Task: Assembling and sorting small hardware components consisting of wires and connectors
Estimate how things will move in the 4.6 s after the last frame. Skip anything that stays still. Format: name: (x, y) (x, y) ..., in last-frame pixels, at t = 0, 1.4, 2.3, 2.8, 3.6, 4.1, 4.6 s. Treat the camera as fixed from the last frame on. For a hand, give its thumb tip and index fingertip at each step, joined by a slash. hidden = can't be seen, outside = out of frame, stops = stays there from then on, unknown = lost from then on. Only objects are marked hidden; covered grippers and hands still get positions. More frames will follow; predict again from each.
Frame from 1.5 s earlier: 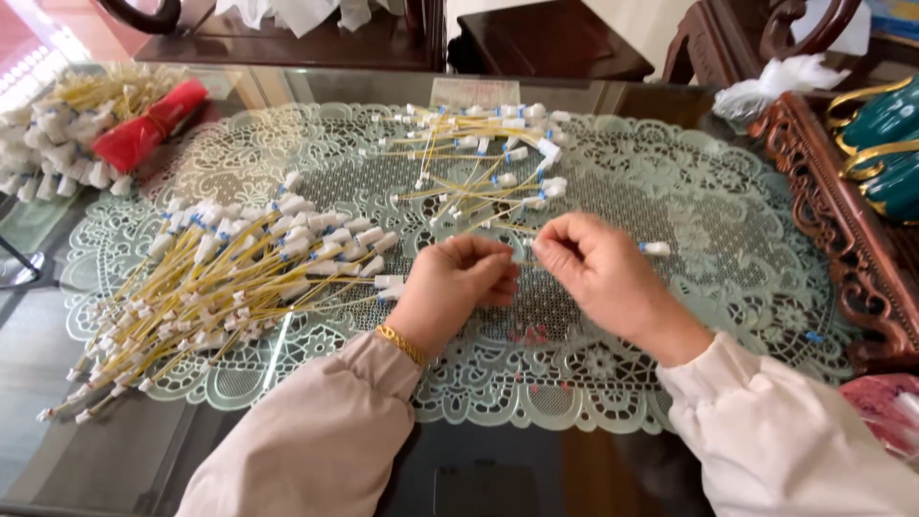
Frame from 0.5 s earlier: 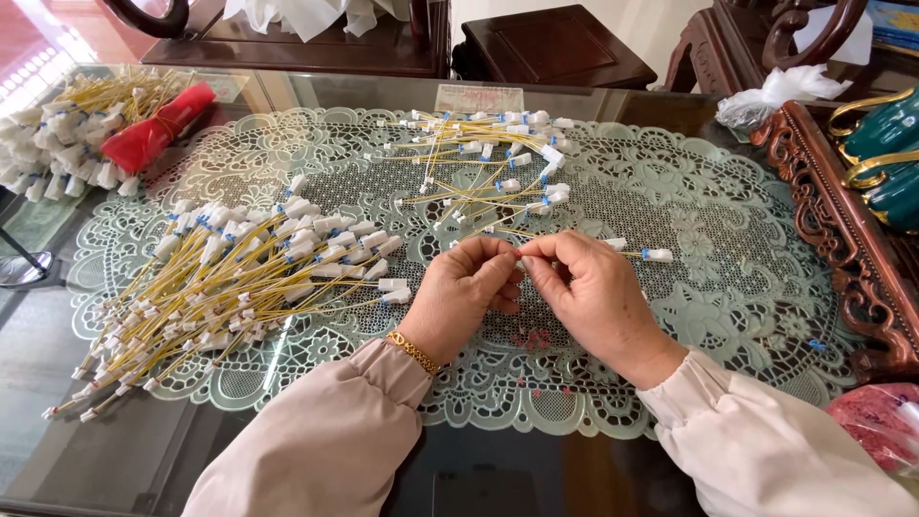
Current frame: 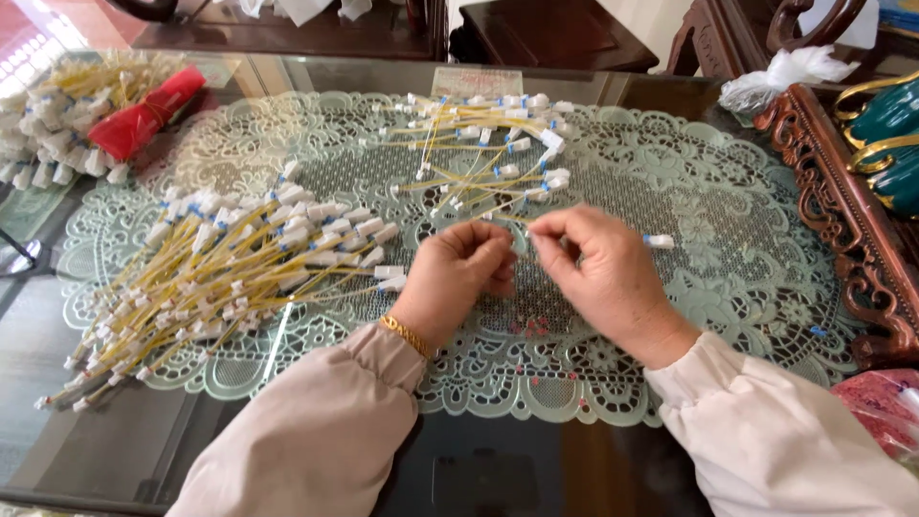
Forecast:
yellow wire with white connectors: (557, 247) (557, 260) (559, 258) (560, 259) (564, 259) (567, 256) (565, 264)
left hand: (507, 243)/(514, 244) (522, 255)/(534, 262) (512, 239)/(520, 246) (514, 239)/(522, 252) (521, 247)/(525, 256) (514, 248)/(522, 245) (513, 253)/(513, 249)
right hand: (543, 236)/(531, 234) (529, 253)/(541, 259) (528, 249)/(529, 248) (530, 249)/(525, 247) (537, 252)/(526, 248) (542, 253)/(532, 247) (535, 260)/(532, 253)

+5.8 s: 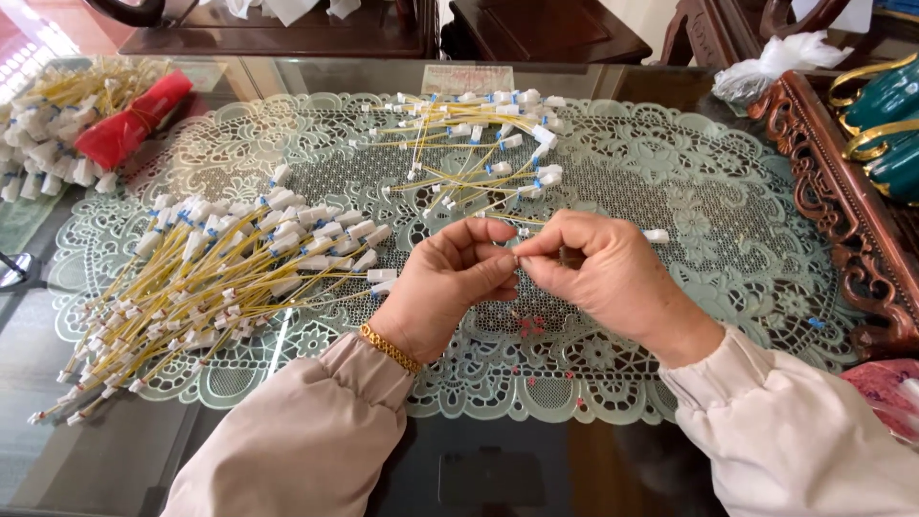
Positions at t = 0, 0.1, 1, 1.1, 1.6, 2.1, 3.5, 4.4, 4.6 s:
yellow wire with white connectors: (646, 236) (646, 236) (566, 228) (554, 227) (530, 243) (522, 250) (543, 261) (572, 258) (574, 259)
left hand: (515, 260)/(512, 239) (510, 261)/(509, 237) (426, 243)/(434, 228) (489, 252)/(489, 217) (482, 239)/(490, 233) (481, 246)/(487, 236) (489, 252)/(491, 251) (541, 255)/(543, 262) (537, 256)/(539, 263)
right hand: (534, 259)/(522, 259) (529, 259)/(517, 258) (559, 231)/(576, 240) (549, 240)/(568, 235) (504, 302)/(521, 301) (500, 296)/(513, 303) (578, 400)/(580, 396) (547, 247)/(541, 250) (545, 248)/(536, 252)

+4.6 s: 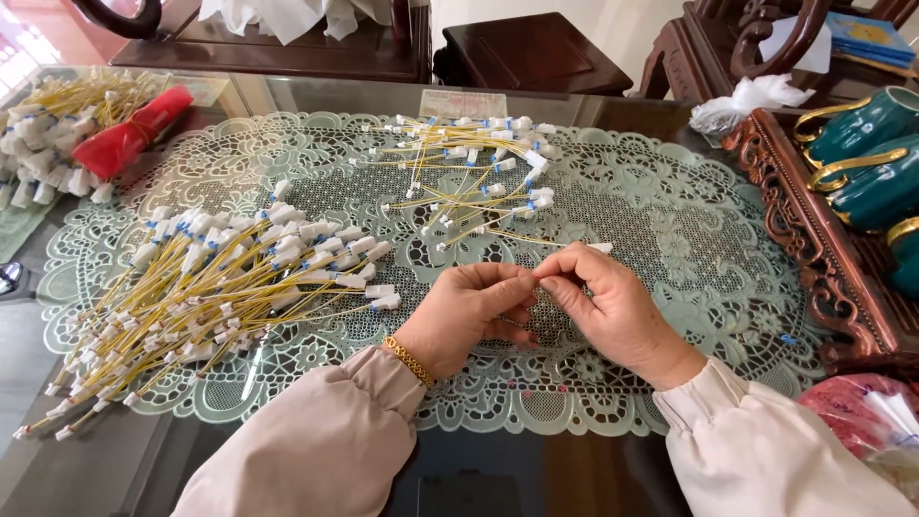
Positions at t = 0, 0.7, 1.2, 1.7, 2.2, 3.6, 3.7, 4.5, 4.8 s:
left hand: (536, 280)/(537, 286) (533, 279)/(537, 287) (534, 276)/(540, 283) (534, 280)/(541, 283) (533, 276)/(539, 283) (529, 280)/(536, 284) (532, 282)/(536, 286) (523, 277)/(526, 280) (518, 272)/(522, 282)

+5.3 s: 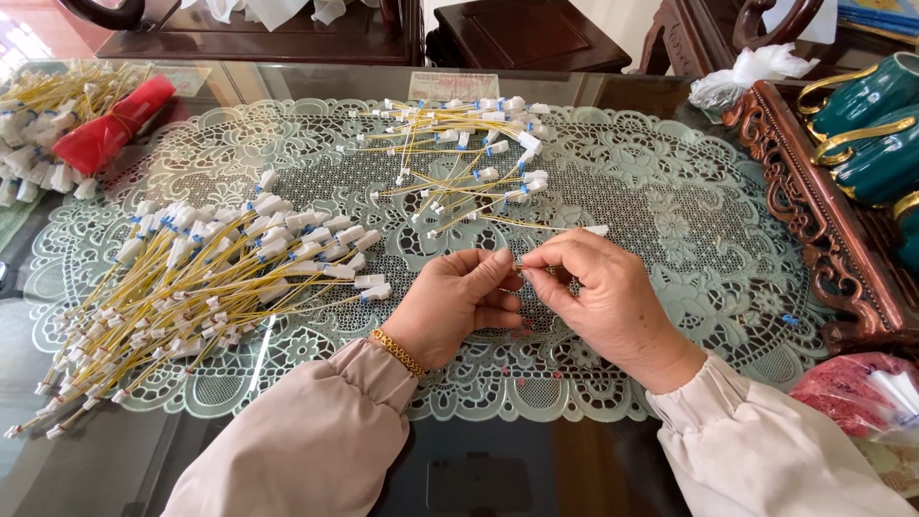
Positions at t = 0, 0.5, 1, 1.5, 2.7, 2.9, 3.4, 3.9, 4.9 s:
yellow wire with white connectors: (536, 225) (536, 225) (536, 225) (536, 225) (550, 254) (555, 254) (551, 261) (549, 267) (558, 252)
left hand: (507, 249)/(514, 273) (509, 253)/(516, 276) (512, 256)/(519, 279) (515, 251)/(522, 267) (491, 261)/(494, 253) (498, 266)/(505, 259) (494, 258)/(492, 256) (492, 265)/(499, 258) (508, 259)/(511, 259)
right hand: (533, 268)/(525, 263) (530, 271)/(521, 258) (527, 273)/(521, 270) (534, 267)/(526, 271) (559, 262)/(565, 264) (569, 255)/(573, 256) (554, 374)/(560, 367) (562, 279)/(559, 298) (523, 245)/(513, 253)

